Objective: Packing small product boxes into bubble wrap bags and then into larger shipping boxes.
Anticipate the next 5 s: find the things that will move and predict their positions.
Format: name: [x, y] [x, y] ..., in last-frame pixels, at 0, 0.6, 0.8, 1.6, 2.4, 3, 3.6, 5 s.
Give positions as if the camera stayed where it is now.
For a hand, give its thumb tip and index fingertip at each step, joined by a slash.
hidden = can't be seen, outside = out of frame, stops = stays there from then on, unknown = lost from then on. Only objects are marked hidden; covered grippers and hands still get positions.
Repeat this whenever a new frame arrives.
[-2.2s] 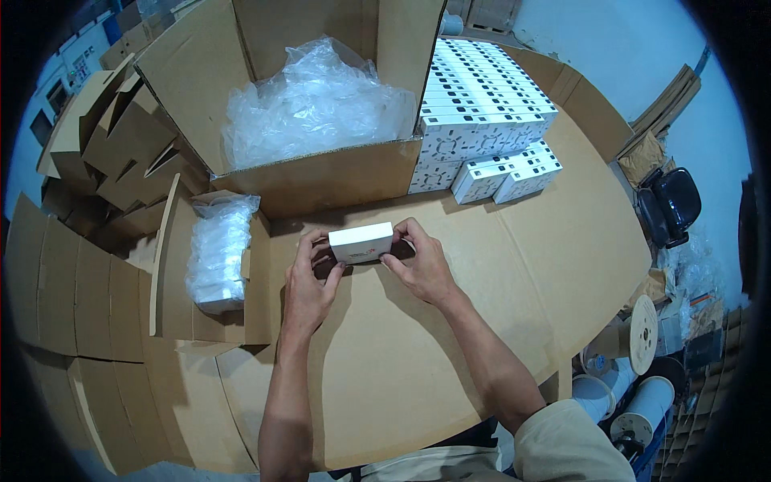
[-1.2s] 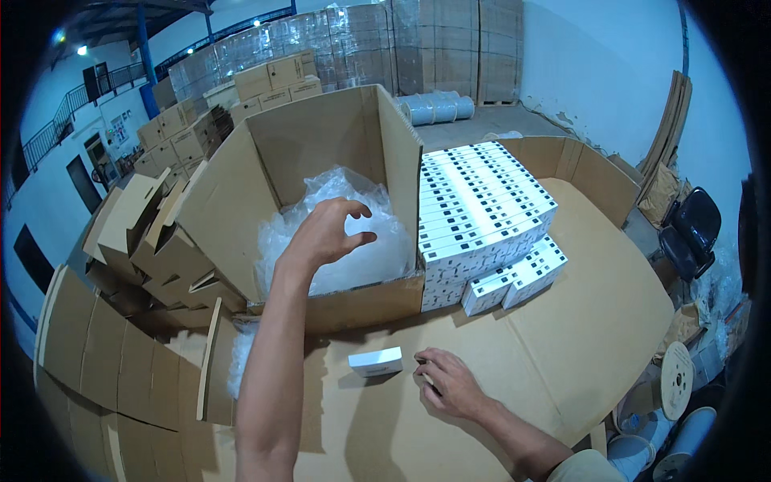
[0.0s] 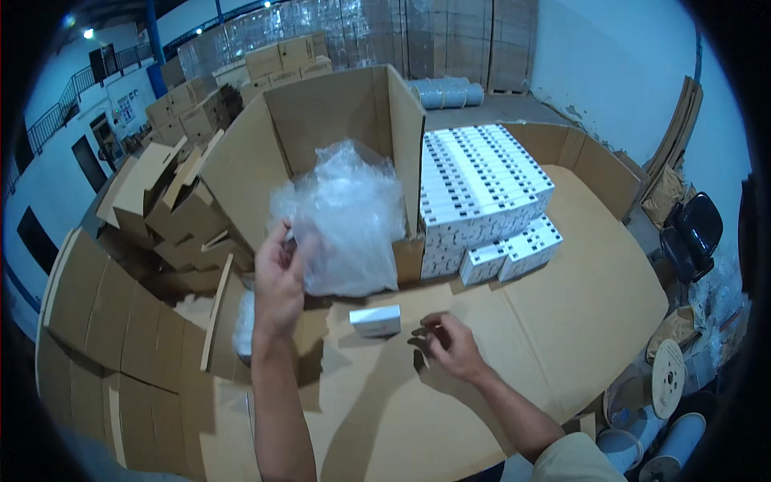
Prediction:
clear bubble wrap bag: [337, 245] [391, 375] [388, 378] [381, 365] [383, 362] [381, 366] [389, 380] [388, 368]
left hand: [312, 233]/[315, 225] [375, 357]/[378, 352] [359, 351]/[359, 342] [348, 355]/[354, 361] [357, 355]/[362, 367] [342, 353]/[353, 357] [366, 354]/[372, 363] [376, 361]/[371, 359]
right hand: [427, 339]/[426, 325] [399, 360]/[403, 359] [405, 354]/[412, 359] [402, 357]/[411, 365] [403, 356]/[404, 343] [400, 362]/[395, 353] [417, 344]/[414, 350] [396, 354]/[400, 349]

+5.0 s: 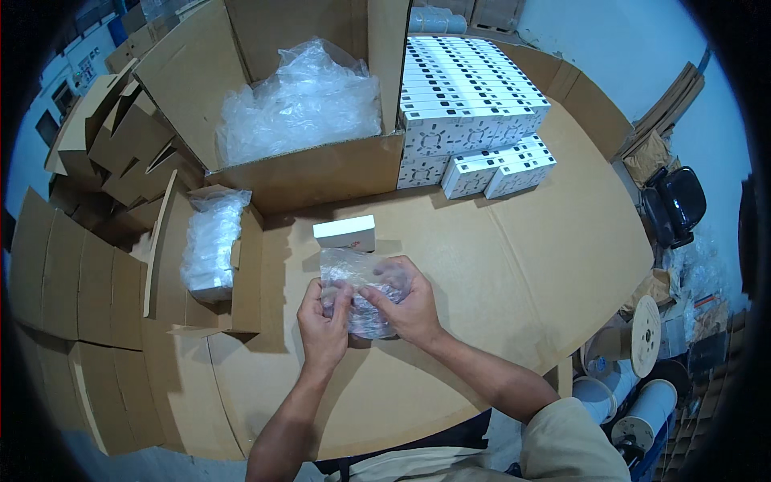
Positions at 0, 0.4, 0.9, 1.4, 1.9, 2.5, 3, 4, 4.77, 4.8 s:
small white box with red logo: [345, 234] [345, 234] [345, 234] [345, 234] [345, 234] [345, 234] [345, 234] [369, 222] [362, 221] [362, 223]
left hand: [349, 287]/[342, 285] [336, 282]/[339, 292] [331, 282]/[332, 291] [332, 282]/[334, 290] [334, 282]/[334, 290] [359, 289]/[337, 283] [367, 305]/[347, 288] [361, 304]/[342, 279] stops
right hand: [371, 278]/[376, 272] [403, 250]/[401, 250] [373, 269]/[374, 251] [378, 262]/[383, 248] [381, 263]/[385, 253] [376, 269]/[372, 257] [363, 286]/[359, 278] [390, 229]/[391, 202] [395, 229]/[407, 216] [395, 230]/[407, 217]

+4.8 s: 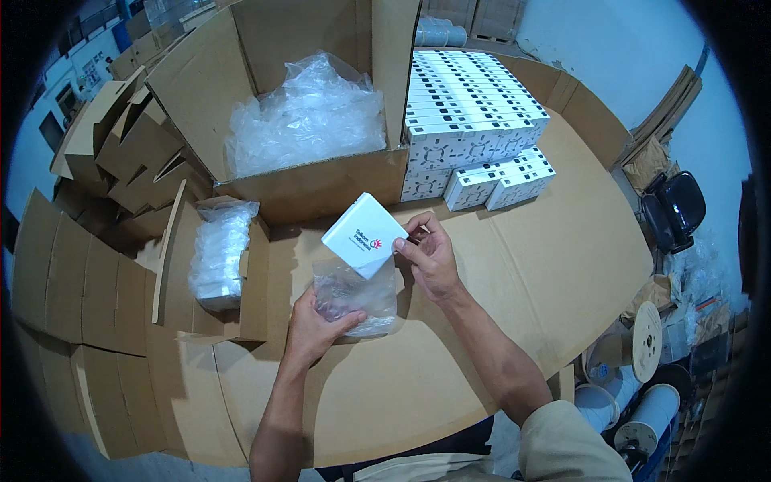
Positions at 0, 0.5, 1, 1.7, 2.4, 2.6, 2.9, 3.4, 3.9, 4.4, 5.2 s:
small white box with red logo: [365, 235] [365, 251] [371, 253] [354, 269] [347, 280] [343, 275] [351, 287] stops
clear bubble wrap bag: [357, 300] [359, 303] [362, 301] [354, 297] [348, 287] [345, 283] stops
left hand: [364, 315]/[346, 283] [365, 315]/[346, 284] [363, 313]/[343, 286] [357, 307]/[335, 279] [340, 284]/[326, 273] [335, 280]/[323, 270] [324, 275]/[325, 271] [301, 267]/[315, 258] [340, 282]/[336, 271] [328, 275]/[327, 279] [320, 267]/[313, 275]
right hand: [397, 242]/[408, 230] [394, 249]/[405, 236] [397, 243]/[409, 229] [381, 252]/[388, 245] [377, 246]/[373, 236] [365, 263]/[359, 255] [371, 255]/[363, 248] [374, 255]/[365, 246] [364, 277]/[356, 262] [370, 266]/[371, 268] [365, 283]/[356, 269]

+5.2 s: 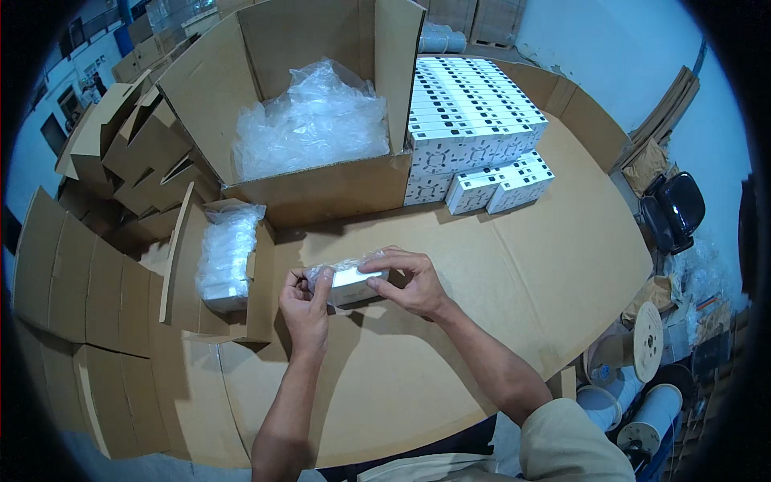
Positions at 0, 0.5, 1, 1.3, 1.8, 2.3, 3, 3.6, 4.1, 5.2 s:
small white box with red logo: [354, 284] [358, 281] [356, 282] [355, 282] [352, 275] [241, 270] [211, 302] [227, 304] stops
clear bubble wrap bag: [351, 282] [357, 281] [355, 282] [352, 282] [349, 276] [238, 268] [210, 300] [226, 303] stops
left hand: [325, 268]/[319, 277] [347, 293]/[339, 285] [348, 288]/[341, 275] [346, 285]/[330, 264] [349, 304]/[313, 273] [353, 394]/[327, 360] [353, 392]/[329, 360] [354, 394]/[328, 364] [344, 379]/[328, 344] [341, 271]/[335, 245]
right hand: [370, 284]/[361, 271] [369, 283]/[364, 267] [371, 281]/[365, 265] [376, 279]/[367, 260] [379, 273]/[375, 259] [287, 290]/[288, 261] [256, 313]/[231, 298] [250, 312]/[242, 298] [371, 285]/[353, 243] [513, 223]/[519, 203]

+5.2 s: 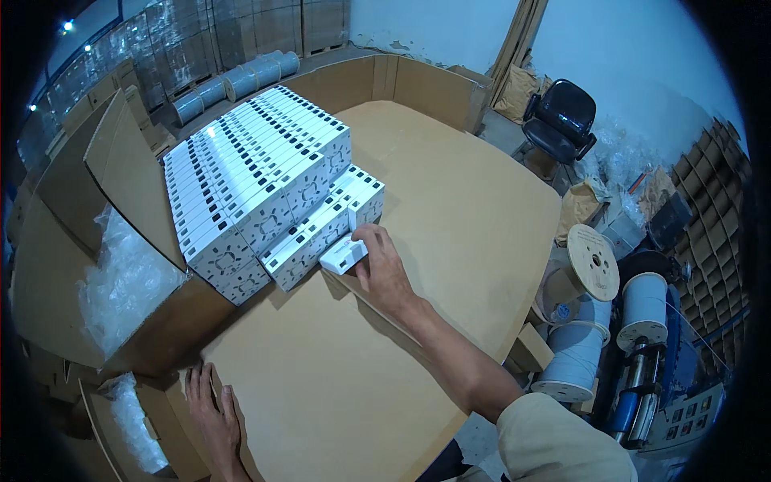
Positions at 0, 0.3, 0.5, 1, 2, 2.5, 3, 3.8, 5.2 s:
small white box with red logo: [345, 253] [350, 260] [329, 278] [238, 359] [225, 376] [222, 381] [213, 387] stops
clear bubble wrap bag: hidden hidden hidden hidden hidden hidden hidden [144, 219] [266, 430]
left hand: [224, 391]/[207, 369] [227, 391]/[211, 368] [227, 394]/[212, 374] [219, 390]/[217, 375] [226, 396]/[211, 380] [230, 401]/[203, 383] [126, 313]/[118, 312] [143, 220]/[144, 217] [227, 410]/[239, 416]
right hand: [360, 261]/[353, 240] [367, 266]/[360, 252] [349, 280]/[338, 264] [265, 358]/[245, 345] [257, 372]/[250, 357] [259, 377]/[246, 353] [280, 373]/[262, 357] [284, 384]/[268, 365] [260, 405]/[269, 402]

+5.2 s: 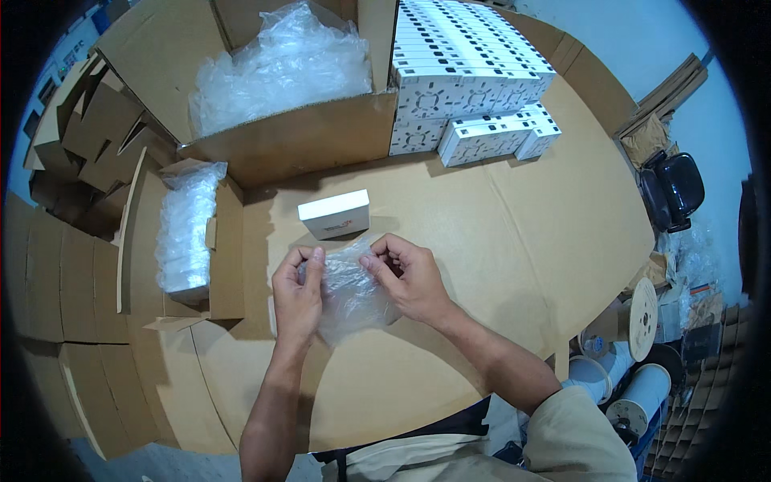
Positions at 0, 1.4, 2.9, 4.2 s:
left hand: [319, 250]/[325, 263] [299, 258]/[312, 259] [321, 269]/[327, 274] [325, 265]/[333, 269]
right hand: [364, 260]/[372, 262] [378, 250]/[382, 249] [383, 242]/[380, 238] [359, 269]/[358, 264]

